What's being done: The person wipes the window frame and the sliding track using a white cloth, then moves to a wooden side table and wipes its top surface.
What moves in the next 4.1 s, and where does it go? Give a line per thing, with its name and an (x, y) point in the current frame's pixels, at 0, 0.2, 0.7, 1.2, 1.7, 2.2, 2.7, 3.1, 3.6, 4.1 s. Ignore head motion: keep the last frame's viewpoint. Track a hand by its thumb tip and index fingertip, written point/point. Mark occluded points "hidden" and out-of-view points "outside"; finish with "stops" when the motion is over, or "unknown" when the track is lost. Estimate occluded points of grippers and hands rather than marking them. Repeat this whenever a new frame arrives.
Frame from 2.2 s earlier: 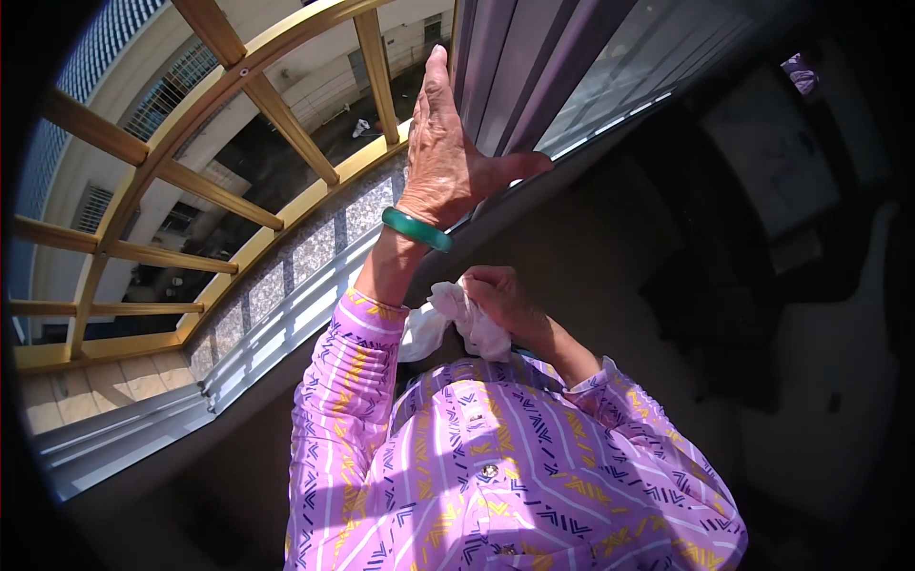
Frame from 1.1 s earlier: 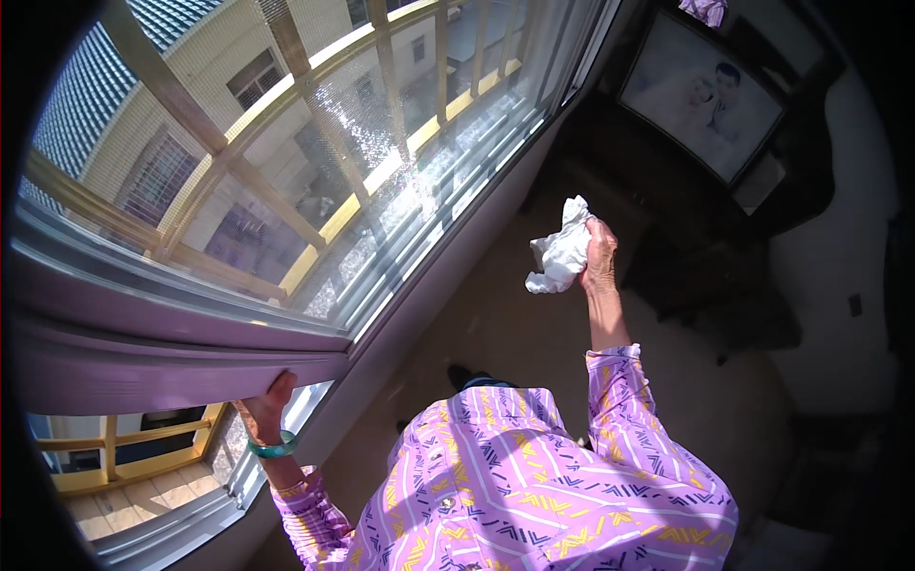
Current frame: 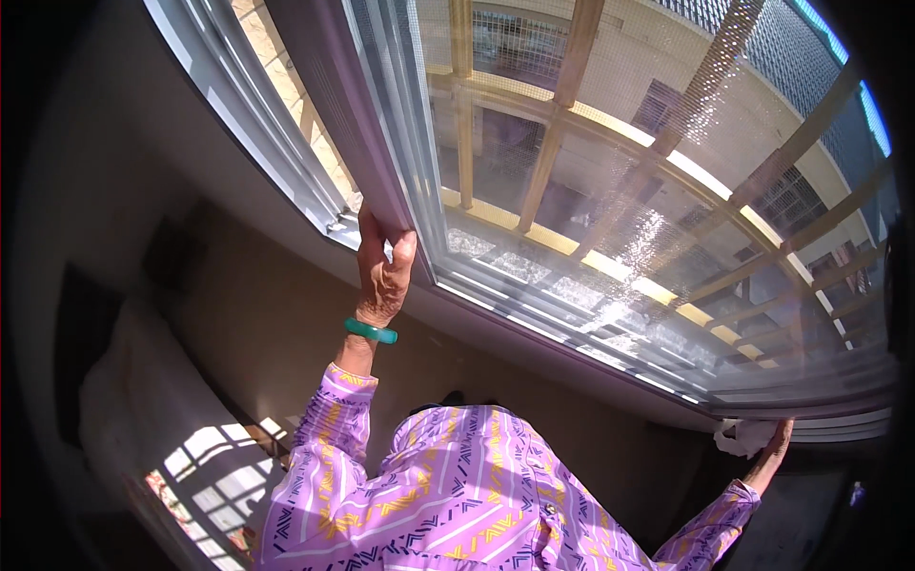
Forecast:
white cloth: (743, 435) (739, 432) (720, 424) (710, 408) (734, 436) (756, 417) (733, 319) (730, 361) (729, 357) (689, 358)
sliding glass window panel: (629, 186) (612, 178) (583, 187) (728, 267) (683, 350) stops
left hand: (409, 234)/(381, 192) (396, 225)/(357, 191) (336, 209)/(324, 214) (406, 259)/(401, 251) (701, 442)/(711, 429) (685, 409)/(687, 401) (709, 346)/(687, 385) (707, 345)/(695, 381) (704, 338)/(695, 361) (714, 341)/(699, 374)
right hand: (792, 425)/(789, 412) (786, 427)/(785, 411) (769, 411)/(765, 401) (741, 374)/(736, 361) (758, 418)/(756, 408) (740, 406)/(741, 396) (722, 307)/(739, 284) (734, 343)/(734, 327) (731, 349)/(733, 323) (654, 377)/(649, 368)

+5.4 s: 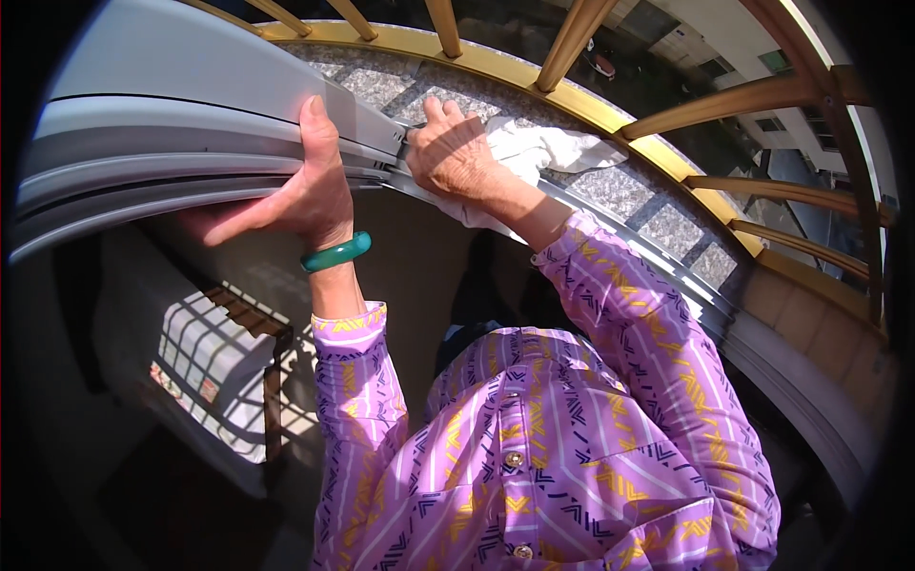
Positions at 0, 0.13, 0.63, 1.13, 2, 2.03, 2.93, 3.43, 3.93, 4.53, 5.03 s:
white cloth: (518, 157) (527, 158) (651, 262) (533, 152) (668, 284) (681, 291) (710, 287) (603, 169) (620, 230) (644, 249) (657, 260)
left hand: (319, 98)/(172, 193) (327, 97)/(172, 215) (313, 103)/(167, 197) (319, 107)/(171, 215) (293, 117)/(160, 229) (296, 119)/(158, 231) (293, 118)/(171, 229) (567, 282)/(467, 149) (576, 250)/(612, 209) (644, 307)/(678, 289) (662, 327)/(686, 300)
right hand: (422, 157)/(429, 151) (435, 153)/(442, 147) (640, 222)/(639, 208) (473, 176)/(473, 165) (648, 276)/(648, 265) (664, 279)/(663, 272) (731, 271)/(736, 260) (713, 200)/(684, 192) (691, 308)/(690, 283) (703, 313)/(718, 306) (708, 303)/(714, 311)

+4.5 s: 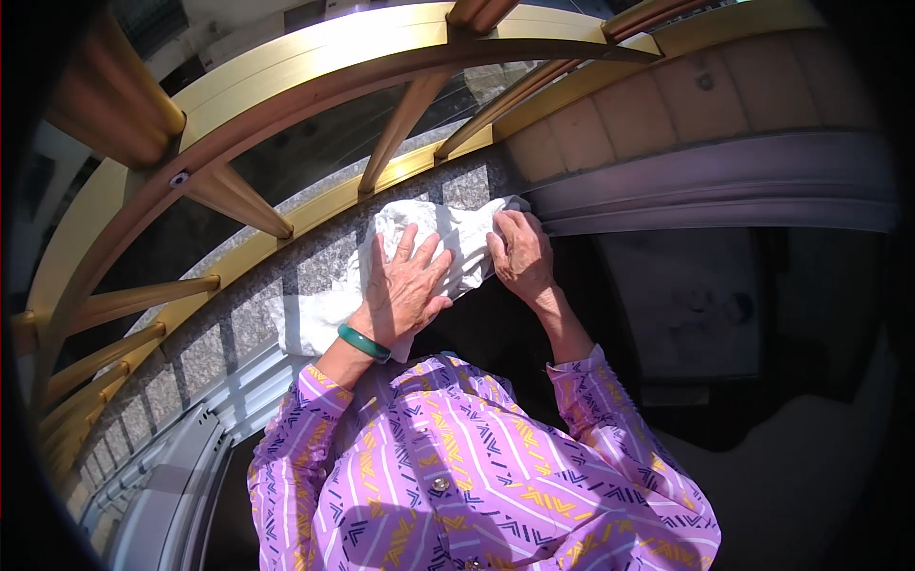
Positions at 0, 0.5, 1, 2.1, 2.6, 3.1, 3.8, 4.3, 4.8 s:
white cloth: (400, 264) (427, 245) (362, 285) (411, 293) (425, 277) (389, 315) (438, 281) (433, 276) (401, 302)
left hand: (447, 300)/(454, 257) (483, 284)/(478, 243) (421, 314)/(424, 272) (422, 320)/(433, 285) (473, 314)/(484, 267) (413, 332)/(420, 293) (492, 295)/(517, 265) (489, 298)/(505, 266) (443, 326)/(448, 295)
right hand: (501, 236)/(506, 215) (501, 215)/(514, 212) (439, 259)/(447, 251) (518, 253)/(518, 239) (503, 247)/(519, 231) (439, 274)/(452, 269) (537, 244)/(544, 237) (515, 248)/(528, 248) (473, 292)/(482, 272)

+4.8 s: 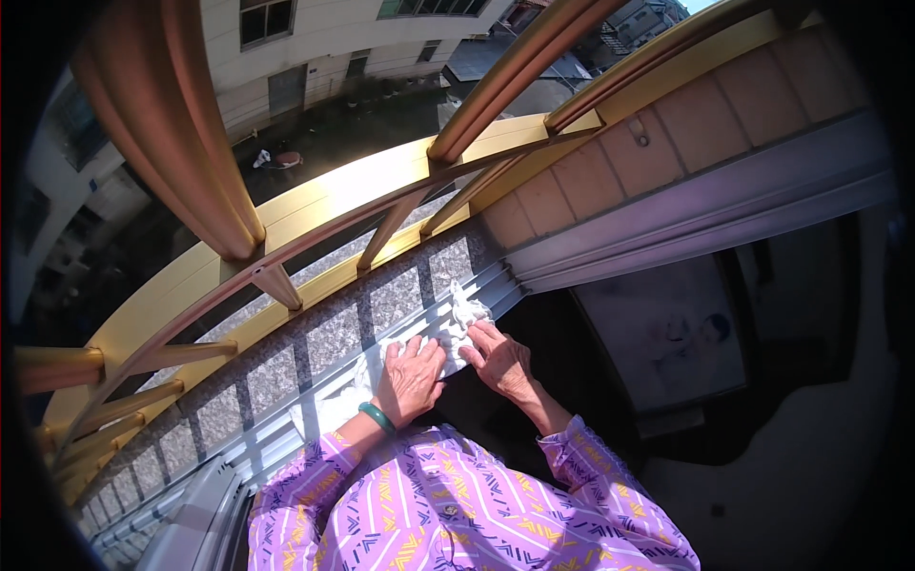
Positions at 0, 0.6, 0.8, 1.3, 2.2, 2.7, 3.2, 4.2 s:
white cloth: (400, 364) (374, 394) (307, 440) (378, 386) (358, 401) (436, 319) (370, 370) (423, 349)
left hand: (440, 383)/(442, 355) (391, 409)/(393, 385) (315, 440)/(312, 427) (383, 400)/(377, 375) (356, 429)/(352, 402) (432, 339)/(443, 313) (361, 383)/(359, 379) (430, 383)/(420, 365)
right hand: (464, 350)/(470, 332) (410, 374)/(429, 374) (335, 439)/(351, 431) (427, 377)/(431, 368) (398, 394)/(408, 389) (477, 300)/(488, 296) (413, 362)/(426, 354) (442, 338)/(469, 326)

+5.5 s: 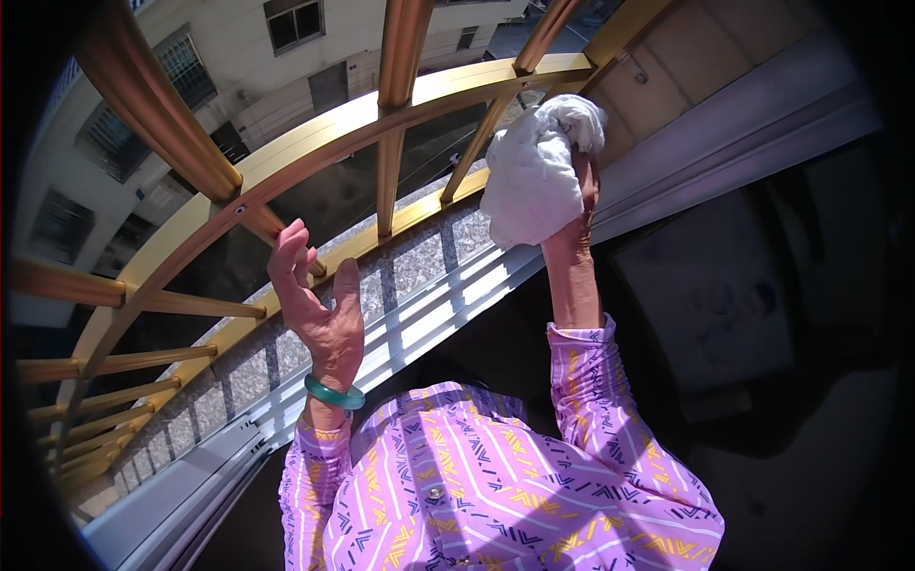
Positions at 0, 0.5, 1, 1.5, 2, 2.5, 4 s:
white cloth: (540, 168) (451, 162) (524, 12) hidden hidden hidden hidden
left hand: (352, 259)/(304, 233) (276, 195)/(260, 185) (270, 178)/(264, 190) (285, 182)/(276, 196) (279, 190)/(273, 204) (278, 186)/(278, 199) (280, 175)/(282, 177)
right hand: (541, 157)/(553, 137) (451, 160)/(469, 140) (483, 2)/outside unknown

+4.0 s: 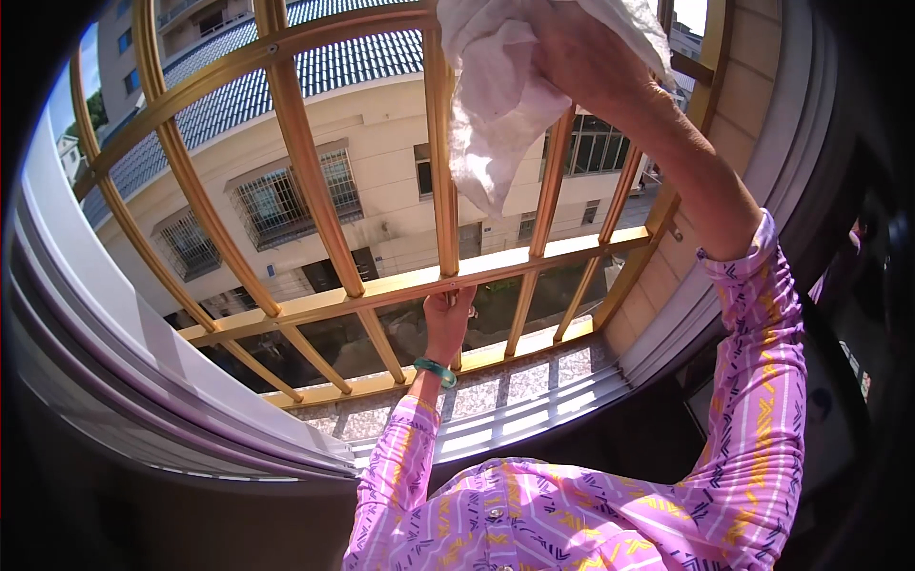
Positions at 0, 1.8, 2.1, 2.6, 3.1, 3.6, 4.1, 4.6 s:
white cloth: (508, 79) (611, 138) (582, 212) (484, 202) (546, 248) (390, 289) (421, 273) (282, 148)
left hand: (469, 282)/(469, 284) (462, 286)/(457, 289) (459, 281)/(456, 287) (449, 288)/(449, 289) (438, 297)/(442, 283) (373, 336)/(347, 328) (417, 309)/(405, 275) (328, 273)/(311, 253)
right hand: (488, 38)/(474, 29) (614, 108)/(645, 86) (585, 208)/(608, 181) (515, 65)/(539, 29) (542, 231)/(557, 190) (433, 248)/(441, 217) (486, 279)/(481, 232) (276, 90)/(283, 46)

